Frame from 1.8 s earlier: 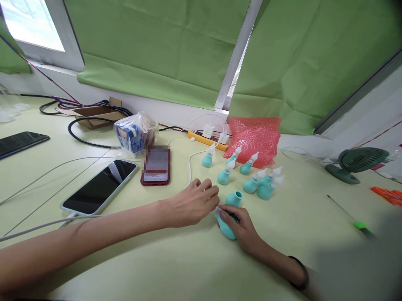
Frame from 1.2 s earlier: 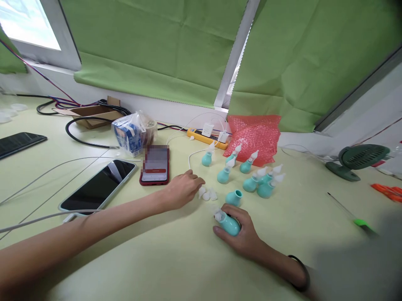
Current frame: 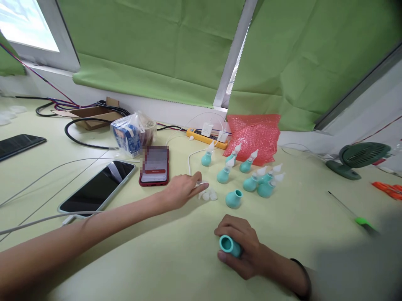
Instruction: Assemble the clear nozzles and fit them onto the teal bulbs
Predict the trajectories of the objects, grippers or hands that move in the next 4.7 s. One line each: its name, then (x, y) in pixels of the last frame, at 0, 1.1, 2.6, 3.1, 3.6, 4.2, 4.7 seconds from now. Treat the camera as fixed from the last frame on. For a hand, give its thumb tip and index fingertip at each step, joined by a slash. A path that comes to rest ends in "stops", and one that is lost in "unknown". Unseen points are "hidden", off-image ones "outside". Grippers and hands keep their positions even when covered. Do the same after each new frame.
teal bulb: (230, 246) (240, 186) stops
teal bulb: (250, 184) (250, 184) (218, 231) (206, 224) (196, 203) (215, 221) (230, 238)
clear nozzle base: (257, 176) hidden (234, 227) (219, 219) (203, 189) (230, 215) (227, 211)
translucent nozzle tip: (262, 171) (262, 171) (246, 223) (230, 217) (217, 203) hidden hidden
left hand: (207, 185)/(200, 185) (203, 204)/(206, 201) (227, 241)/(232, 232) (220, 227)/(214, 228) (204, 189)/(207, 195) (225, 223)/(231, 213) (221, 211)/(227, 218)
right hand: (221, 254)/(217, 240) (241, 182)/(240, 181) (237, 235)/(247, 238) (234, 208)/(234, 222) (222, 210)/(221, 212) (226, 229)/(218, 214) (231, 221)/(221, 228)

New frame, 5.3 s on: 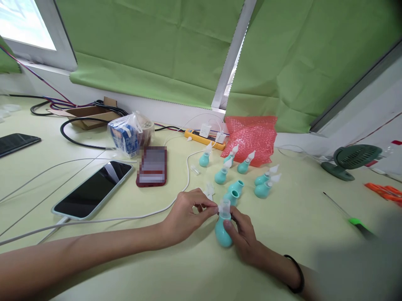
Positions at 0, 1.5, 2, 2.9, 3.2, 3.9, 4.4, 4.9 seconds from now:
teal bulb: (224, 232) (220, 230) (222, 231) (218, 269) (222, 255) (250, 215) (253, 199) (250, 198)
clear nozzle base: (224, 210) (221, 208) (224, 212) (208, 246) (204, 188) hidden hidden hidden
left hand: (217, 208)/(220, 212) (215, 209)/(216, 214) (195, 189)/(199, 191) (225, 220)/(200, 245) (208, 181)/(200, 191) (205, 209)/(216, 195) (206, 198)/(215, 183) (222, 154)/(222, 138)
right hand: (225, 221)/(223, 225) (219, 218)/(217, 220) (221, 223)/(219, 223) (215, 272)/(209, 264) (214, 264)/(213, 257) (248, 214)/(244, 208) (248, 198)/(245, 195) (244, 195)/(244, 194)

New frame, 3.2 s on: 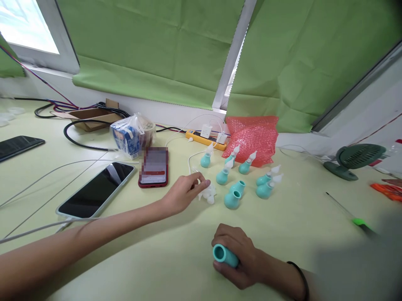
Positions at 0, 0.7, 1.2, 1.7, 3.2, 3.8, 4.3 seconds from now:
teal bulb: (225, 256) (253, 215) (255, 200) (252, 198) stops
teal bulb: (205, 161) (205, 161) (205, 161) hidden (226, 219) (226, 228) (234, 221)
clear nozzle base: (209, 151) (209, 151) (209, 151) hidden (220, 200) (215, 213) (218, 215)
left hand: (210, 182)/(202, 192) (207, 209)/(217, 196) (208, 199)/(217, 184) (223, 154)/(223, 138) (222, 193)/(225, 190) (207, 192)/(216, 185) (223, 209)/(212, 219)
right hand: (217, 265)/(216, 257) (250, 214)/(247, 208) (250, 198)/(247, 195) (246, 196)/(246, 195) (224, 206)/(218, 216) (218, 219)/(218, 225) (220, 221)/(225, 214)

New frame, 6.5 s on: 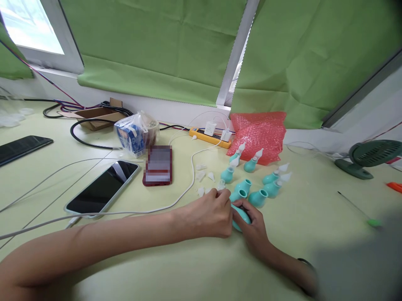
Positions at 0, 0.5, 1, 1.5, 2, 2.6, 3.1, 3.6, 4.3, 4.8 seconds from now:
teal bulb: (241, 218) (238, 218) (235, 218) (234, 225) (242, 244) (240, 251) (259, 205) (252, 174) (250, 178) (248, 179)
clear nozzle base: hidden hidden hidden (217, 214) (219, 202) (221, 190) hidden hidden hidden hidden
left hand: (223, 209)/(217, 215) (215, 199)/(220, 200) (219, 196)/(222, 193) (208, 178)/(215, 176) (238, 231)/(218, 232) (222, 199)/(218, 188) (215, 194)/(212, 189) (219, 198)/(213, 195) stops
right hand: (230, 208)/(233, 211) (231, 208)/(233, 214) (227, 208)/(231, 216) (222, 220)/(224, 218) (228, 243)/(226, 247) (232, 260)/(225, 244) (259, 212)/(257, 198) (254, 175)/(256, 168) (247, 184)/(247, 183) (245, 186)/(246, 187)

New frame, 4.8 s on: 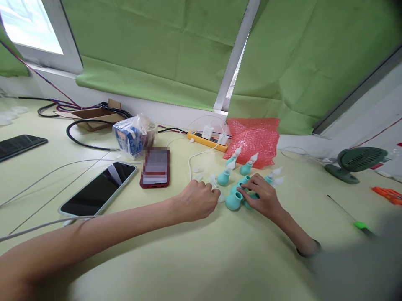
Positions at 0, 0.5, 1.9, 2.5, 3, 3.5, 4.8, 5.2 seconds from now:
pair of teal bulbs with nozzles: (270, 180) (270, 180) (278, 179) (227, 253) (214, 218) (212, 223) (221, 209) (222, 210)
left hand: (216, 201)/(210, 198) (216, 202)/(210, 198) (216, 184)/(208, 184) (241, 231)/(215, 218) (218, 186)/(209, 194) (223, 197)/(196, 196) (212, 195)/(211, 197) (215, 195)/(215, 197)
right hand: (241, 189)/(242, 190) (240, 189)/(240, 188) (287, 168)/(286, 171) (213, 231)/(226, 235) (218, 225)/(206, 209) (210, 234)/(200, 222) (214, 213)/(215, 199) (216, 215)/(217, 204)

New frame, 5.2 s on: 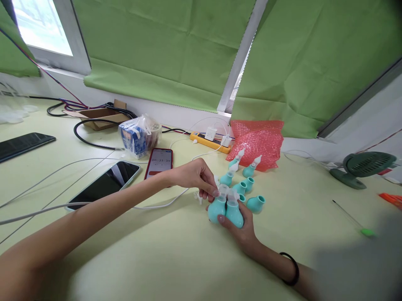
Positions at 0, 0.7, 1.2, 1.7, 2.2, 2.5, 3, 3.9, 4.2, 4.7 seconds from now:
left hand: (219, 196)/(219, 198) (224, 192)/(225, 193) (219, 191)/(220, 194) (222, 193)/(221, 188) (221, 191)/(220, 190) (221, 190)/(220, 191) (218, 187)/(218, 195) (215, 189)/(216, 191) (212, 192)/(211, 195) (210, 193)/(209, 195)
right hand: (219, 215)/(221, 205) (222, 210)/(225, 200) (221, 210)/(222, 197) (223, 206)/(224, 195) (223, 211)/(220, 197) (222, 210)/(220, 197) (221, 207)/(220, 196) (220, 212)/(220, 200) (218, 218)/(218, 203) (217, 221)/(219, 205)

